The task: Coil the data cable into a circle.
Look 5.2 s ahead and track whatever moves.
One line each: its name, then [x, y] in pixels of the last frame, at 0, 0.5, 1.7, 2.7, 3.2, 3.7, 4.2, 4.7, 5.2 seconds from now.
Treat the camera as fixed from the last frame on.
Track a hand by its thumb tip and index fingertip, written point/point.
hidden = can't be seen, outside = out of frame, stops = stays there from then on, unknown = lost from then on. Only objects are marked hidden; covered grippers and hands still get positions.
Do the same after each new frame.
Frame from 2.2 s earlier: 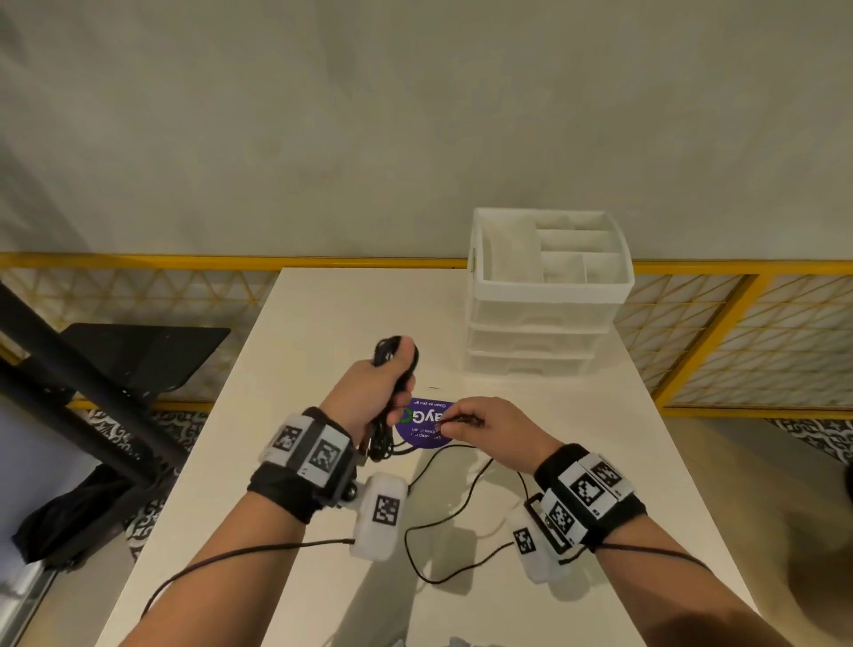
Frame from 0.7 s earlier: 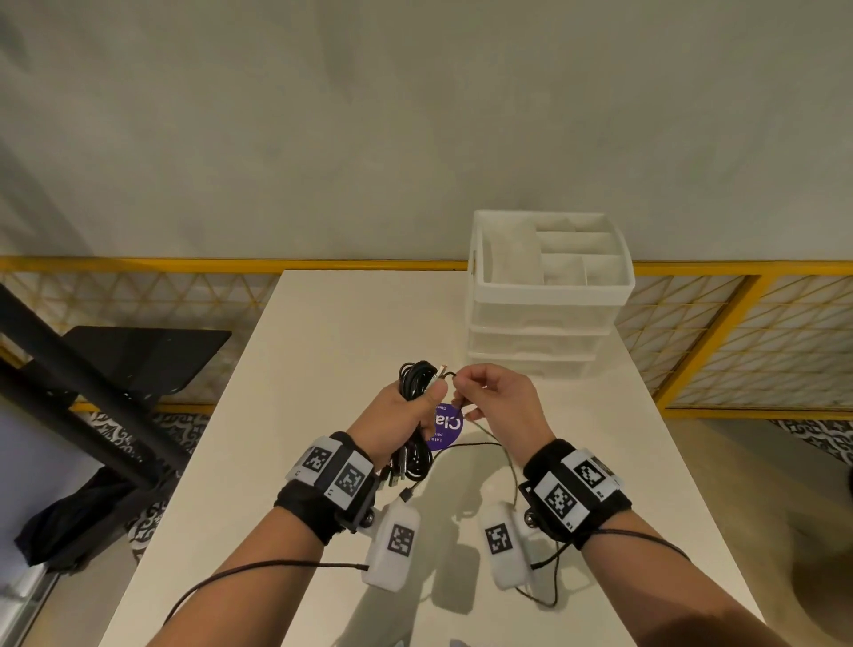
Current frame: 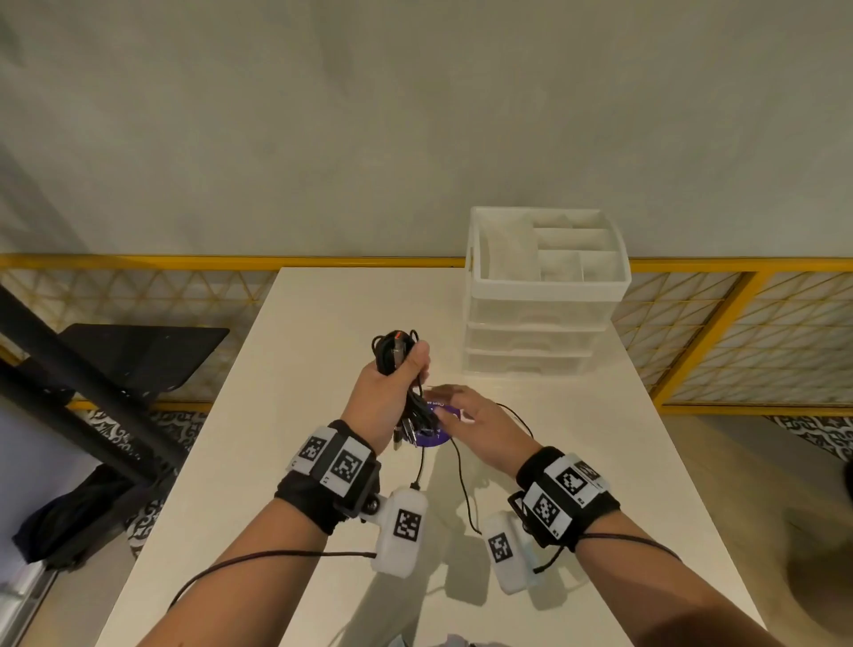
black data cable: [407, 387] [349, 354] [401, 398] [404, 398] [367, 368] [408, 399] [414, 411] [411, 409] [381, 380]
left hand: [423, 343]/[433, 371] [332, 293]/[355, 318] [429, 363]/[424, 391] [422, 351]/[432, 374] [348, 312]/[366, 341] [450, 395]/[430, 396] [446, 383]/[440, 413] [421, 357]/[449, 371] [359, 325]/[381, 355]
right hand: [436, 408]/[424, 393] [462, 444]/[460, 446] [463, 360]/[439, 358] [436, 386]/[442, 383] [462, 421]/[454, 423] [423, 409]/[425, 397] [458, 366]/[452, 347] [444, 383]/[447, 410] [471, 414]/[459, 410]

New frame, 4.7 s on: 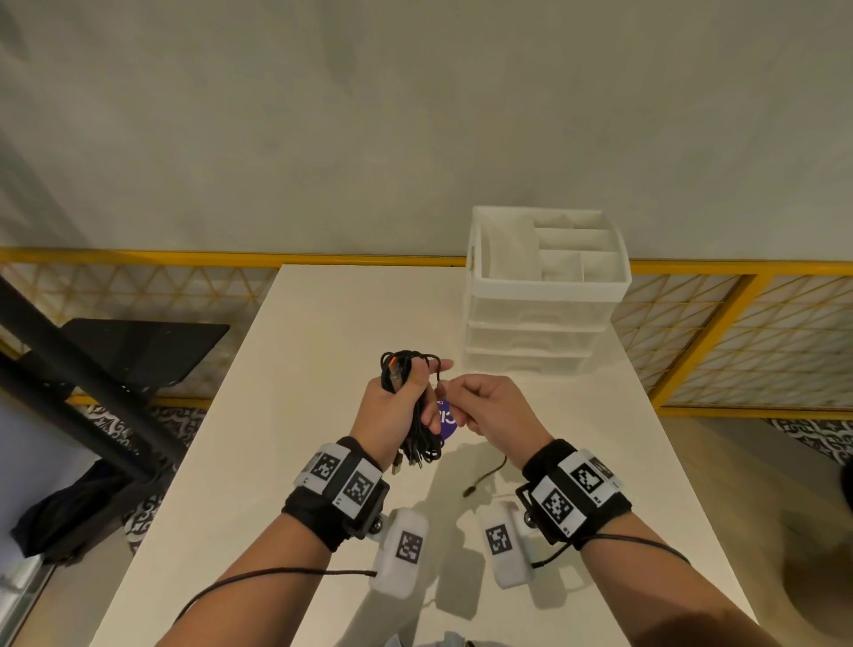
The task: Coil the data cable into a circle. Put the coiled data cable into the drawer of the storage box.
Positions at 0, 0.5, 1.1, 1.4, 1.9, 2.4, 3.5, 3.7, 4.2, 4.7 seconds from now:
black data cable: [412, 406] [382, 377] [400, 403] [415, 430] [419, 427] [407, 398] [520, 365] [562, 368] [547, 381] [538, 383]
left hand: [422, 354]/[450, 369] [361, 321]/[383, 351] [431, 388]/[411, 407] [453, 400]/[430, 433] [456, 402]/[444, 432] [432, 377]/[424, 354] [534, 330]/[531, 337] [497, 266]/[483, 264] [523, 277]/[479, 231] [521, 278]/[477, 234]
right hand: [445, 381]/[448, 408] [471, 412]/[460, 408] [412, 410]/[421, 418] [434, 409]/[452, 396] [436, 425]/[433, 357] [389, 446]/[391, 399] [493, 368]/[496, 363] [536, 351]/[536, 355] [531, 367]/[527, 364] [532, 365]/[525, 363]

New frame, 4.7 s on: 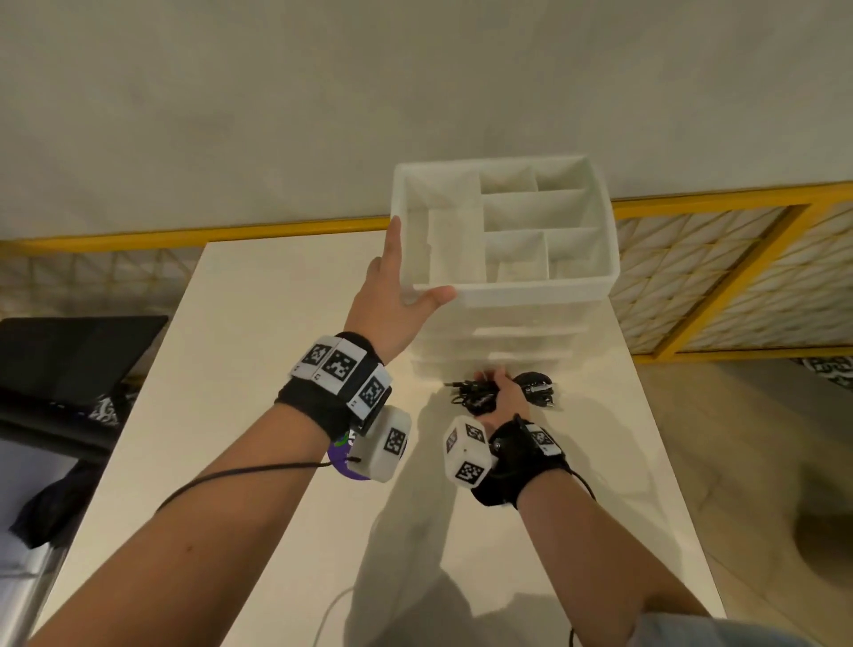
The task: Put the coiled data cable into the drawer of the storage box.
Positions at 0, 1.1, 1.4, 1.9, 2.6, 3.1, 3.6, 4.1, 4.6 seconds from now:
black data cable: [503, 392] [513, 511] [573, 516] [458, 409] [453, 390] [448, 405] [449, 427] [456, 414] [456, 414]
translucent plastic drawer: [490, 365] [503, 411] [501, 406] [501, 406] [501, 406] [501, 406] [501, 406] [501, 406] [498, 379]
left hand: [453, 282]/[391, 216] [456, 285]/[392, 218] [454, 285]/[392, 218] [454, 285]/[391, 217] [453, 284]/[393, 216] [454, 285]/[395, 216] [455, 285]/[394, 216] [432, 266]/[397, 214] [438, 268]/[398, 214]
right hand: [495, 368]/[486, 368] [506, 449]/[498, 449] [560, 449]/[550, 452] [472, 411]/[470, 394] [488, 410]/[478, 392] [449, 425]/[470, 366] [484, 412]/[490, 394] [529, 443]/[515, 438] [520, 393]/[523, 397]

